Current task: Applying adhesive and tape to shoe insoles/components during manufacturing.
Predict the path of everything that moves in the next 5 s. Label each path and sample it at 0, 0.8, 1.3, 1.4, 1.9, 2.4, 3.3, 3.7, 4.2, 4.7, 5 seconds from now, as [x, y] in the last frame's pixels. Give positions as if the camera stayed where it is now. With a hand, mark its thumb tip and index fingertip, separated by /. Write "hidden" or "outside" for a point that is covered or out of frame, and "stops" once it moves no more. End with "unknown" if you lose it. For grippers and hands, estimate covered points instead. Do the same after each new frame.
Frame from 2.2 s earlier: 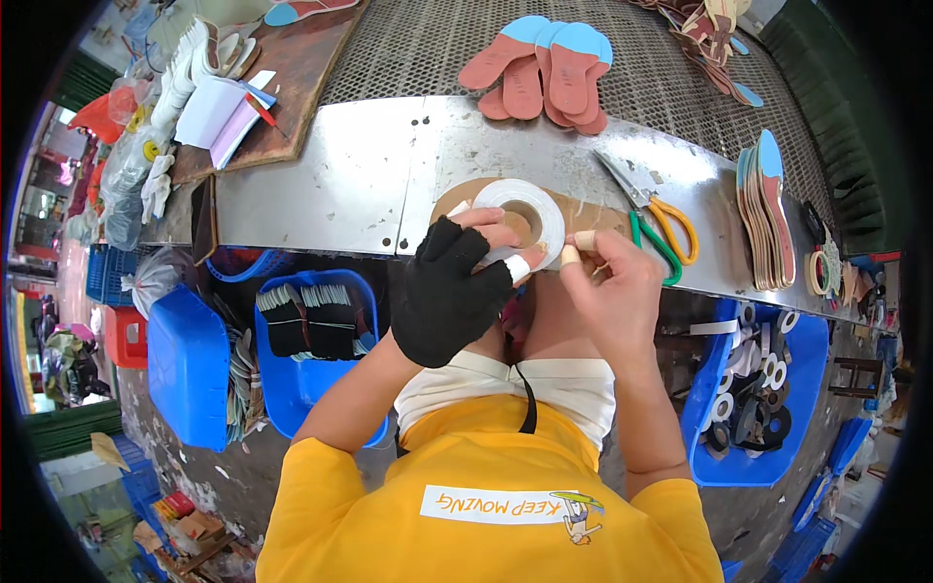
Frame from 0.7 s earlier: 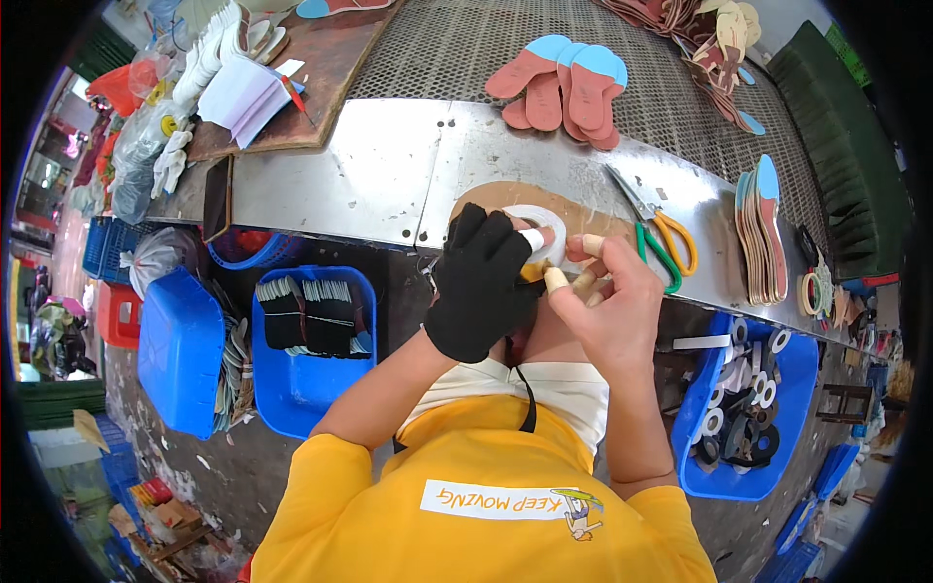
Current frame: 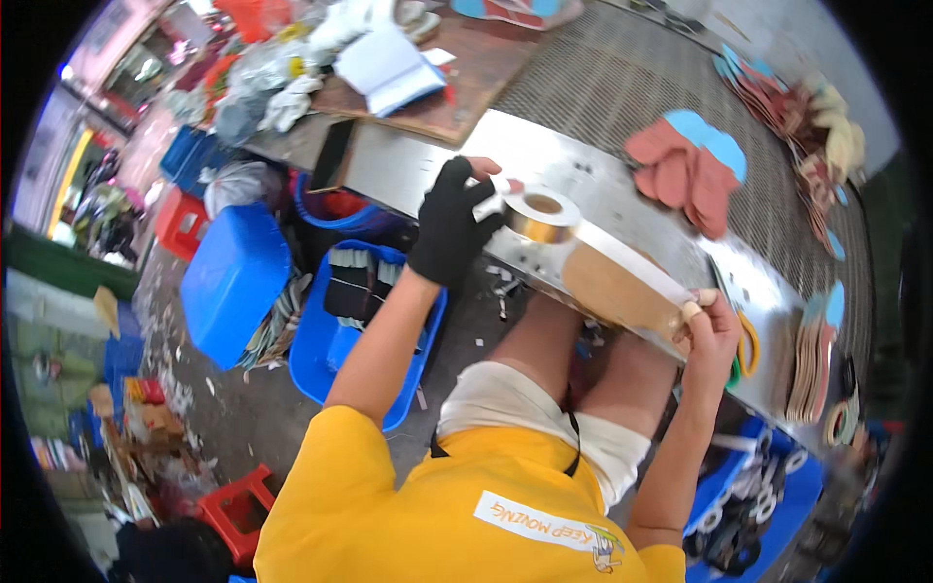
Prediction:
roll of gold tape with white sides: [541, 214] [443, 128] stops
long gold and white tape strip: [634, 262] [462, 259] [522, 324] [508, 334] [607, 342] [617, 366] [656, 365] [677, 374] [649, 358] [711, 340] [721, 409]
left hand: [492, 210]/[511, 185] [470, 190]/[450, 187] [474, 413]/[482, 396] [426, 370]/[436, 347] [614, 356]/[620, 359] [602, 461]/[612, 435] [621, 340]/[620, 350] [605, 368]/[602, 361] [631, 391]/[634, 374] [253, 266]/[256, 268] [311, 259]/[297, 243]
right hand: [683, 301]/[678, 296] [476, 338]/[477, 331] [507, 268]/[502, 271] [567, 311]/[554, 316] [676, 488]/[673, 467] [610, 320]/[599, 324] [671, 398]/[661, 382] [691, 423]/[684, 412] [649, 400]/[636, 387] [797, 405]/[792, 392] [794, 442]/[779, 422]

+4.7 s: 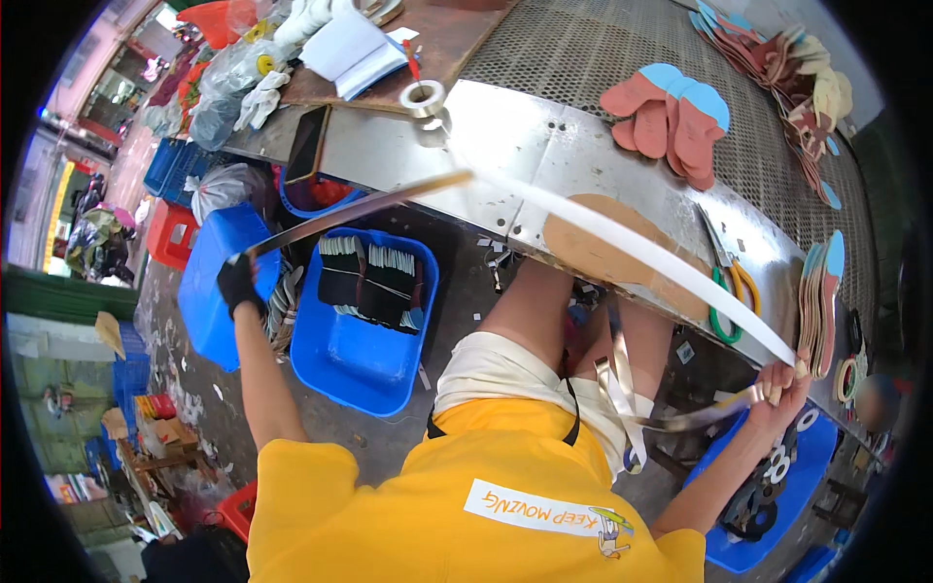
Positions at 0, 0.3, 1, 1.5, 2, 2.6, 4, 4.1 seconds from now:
long gold and white tape strip: [714, 299] [728, 369] [635, 342] [619, 340] [635, 357] [611, 343] [628, 341] [630, 340]
scissors with green and orange handles: [726, 271] [726, 271] [726, 271] [728, 271] [682, 309] [647, 369] [772, 293] [772, 293]
red insole with blue toe: [698, 127] [698, 127] [698, 127] [698, 127] [698, 127] [698, 127] [703, 125] [715, 134]
left hand: [244, 252]/[247, 254] [298, 238]/[284, 224] [473, 271]/[474, 248] [581, 296]/[584, 289] [603, 323]/[616, 322] [577, 318]/[585, 280] [666, 200]/[675, 183] [663, 198]/[668, 179]
right hand: [806, 367]/[800, 353] [807, 405]/[789, 384] [733, 387]/[721, 396] [733, 310]/[744, 290] [637, 337]/[655, 307] [639, 391]/[660, 375] [688, 132]/[712, 143] [717, 129]/[725, 148]

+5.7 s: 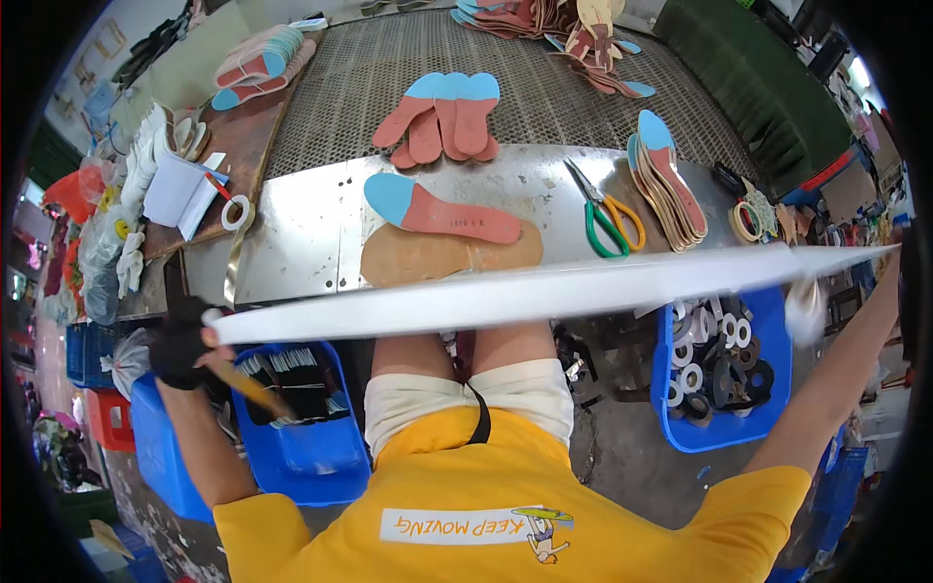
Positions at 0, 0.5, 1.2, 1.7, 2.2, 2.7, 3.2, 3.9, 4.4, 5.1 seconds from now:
long gold and white tape strip: [554, 291] [547, 411] [481, 367] [455, 346] [446, 343] [449, 338] [459, 334] [478, 345] [500, 339] [539, 312]
red insole with blue toe: [442, 214] [442, 214] [421, 215] [399, 205] [388, 202] [396, 197] [424, 199] [451, 217] [472, 222] [483, 270]
left hand: [223, 307]/[231, 292] [309, 312]/[311, 273] [389, 224]/[391, 196] [405, 215]/[401, 199] [407, 212]/[403, 197] [407, 211]/[405, 195] [407, 214]/[428, 199] [439, 223]/[452, 203] [462, 230]/[467, 215] [482, 284]/[479, 265]

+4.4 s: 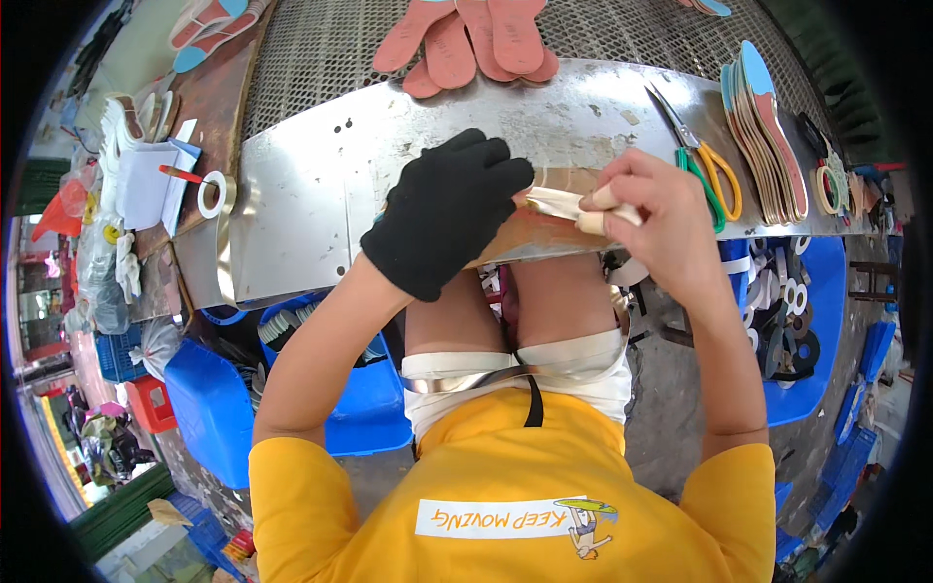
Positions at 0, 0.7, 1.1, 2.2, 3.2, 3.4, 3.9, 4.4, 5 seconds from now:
long gold and white tape strip: [569, 367] [624, 341] [644, 331] [446, 409] [552, 277] [529, 349] [514, 328] [464, 393] [454, 408]
scissors with green and orange handles: [690, 150] [690, 150] [690, 150] [690, 150] [690, 150] [694, 152] [564, 323] [614, 229] [651, 178]
red insole with blue toe: [528, 211] [549, 288] [450, 345] [469, 249] [434, 301] [423, 309] [392, 254] [420, 238] [468, 235]
left hand: [505, 206]/[512, 185] [543, 294]/[536, 260] [492, 344]/[476, 350] [433, 173]/[457, 141] [410, 230]/[470, 231] [384, 229]/[435, 222] [351, 210]/[390, 194] [395, 193]/[435, 184] [494, 215]/[505, 196]
right hand: [597, 217]/[598, 202] [602, 243]/[615, 233] [678, 263]/[668, 250] [528, 256]/[530, 242] [664, 183]/[655, 168] [710, 190]/[720, 171] [547, 385]/[569, 324] [610, 264]/[621, 250] [528, 243]/[546, 251]

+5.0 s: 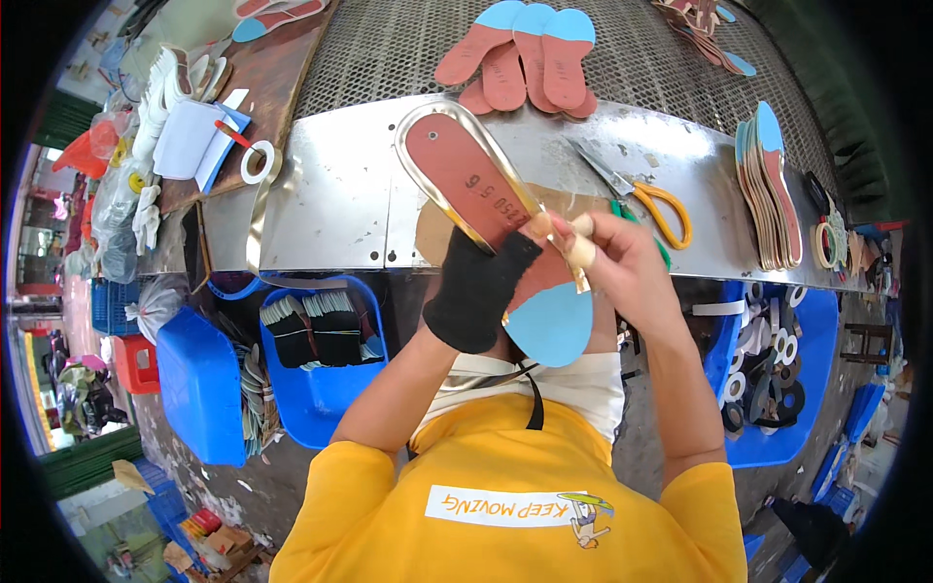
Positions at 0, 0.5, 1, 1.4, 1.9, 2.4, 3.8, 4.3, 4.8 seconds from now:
long gold and white tape strip: [474, 386] [466, 385] [460, 383] [457, 384] [490, 380] [515, 377] [465, 380] [470, 392] [455, 387]
red insole with blue toe: [510, 233] [538, 209] [545, 287] [539, 289] [546, 325] [515, 245] [503, 215] [523, 231] [534, 231]
left hand: [535, 220]/[543, 207] [530, 247]/[518, 253] [565, 280]/[559, 270] [563, 281]/[554, 276] [532, 285]/[565, 306] [514, 213]/[518, 193] [500, 186]/[511, 180] [513, 201]/[520, 192] [520, 194]/[531, 180]
right hand: [556, 250]/[570, 260] [575, 237]/[581, 235] [576, 178]/[591, 209] [555, 188]/[565, 173] [597, 205]/[554, 216] [602, 283]/[601, 280] [762, 514]/[775, 509] unknown

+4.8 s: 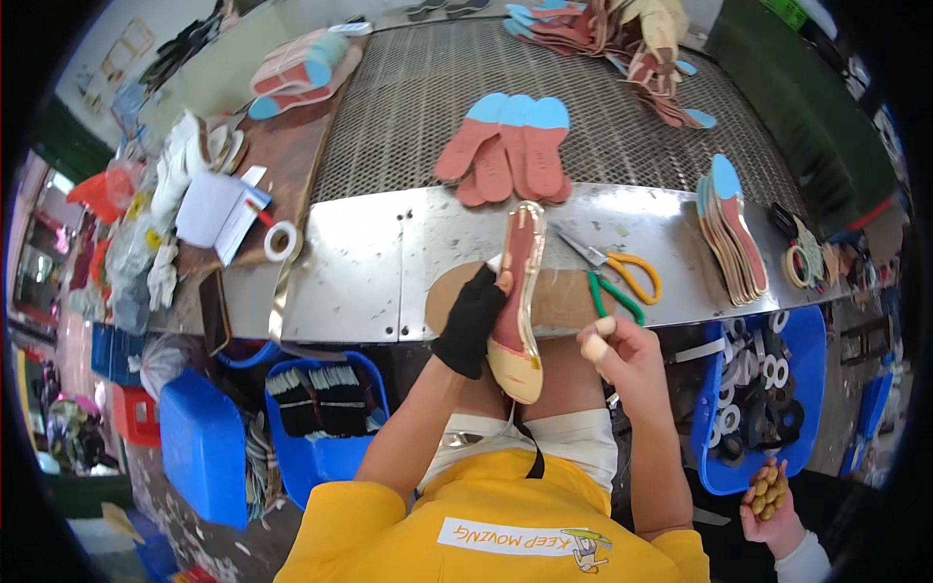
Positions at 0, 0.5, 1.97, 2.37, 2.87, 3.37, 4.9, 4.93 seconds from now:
long gold and white tape strip: [461, 439] [467, 439] hidden hidden hidden hidden [558, 352] [560, 353]
red insole with blue toe: [518, 303] [542, 334] [526, 346] [551, 357] [558, 386] [641, 347] [708, 230] [708, 230]
left hand: [504, 273]/[513, 261] [537, 316]/[537, 286] [514, 311]/[520, 318] [522, 312]/[531, 322] [509, 330]/[518, 337] [580, 385]/[584, 365] [567, 355]/[565, 351] [566, 355]/[565, 353]
right hand: [584, 349]/[581, 342] [557, 324]/[554, 326] [793, 330]/[862, 241] [740, 288]/[773, 264] [646, 309]/[654, 280] [657, 315]/[647, 311] [712, 280]/[719, 264] [733, 299]/[741, 289]

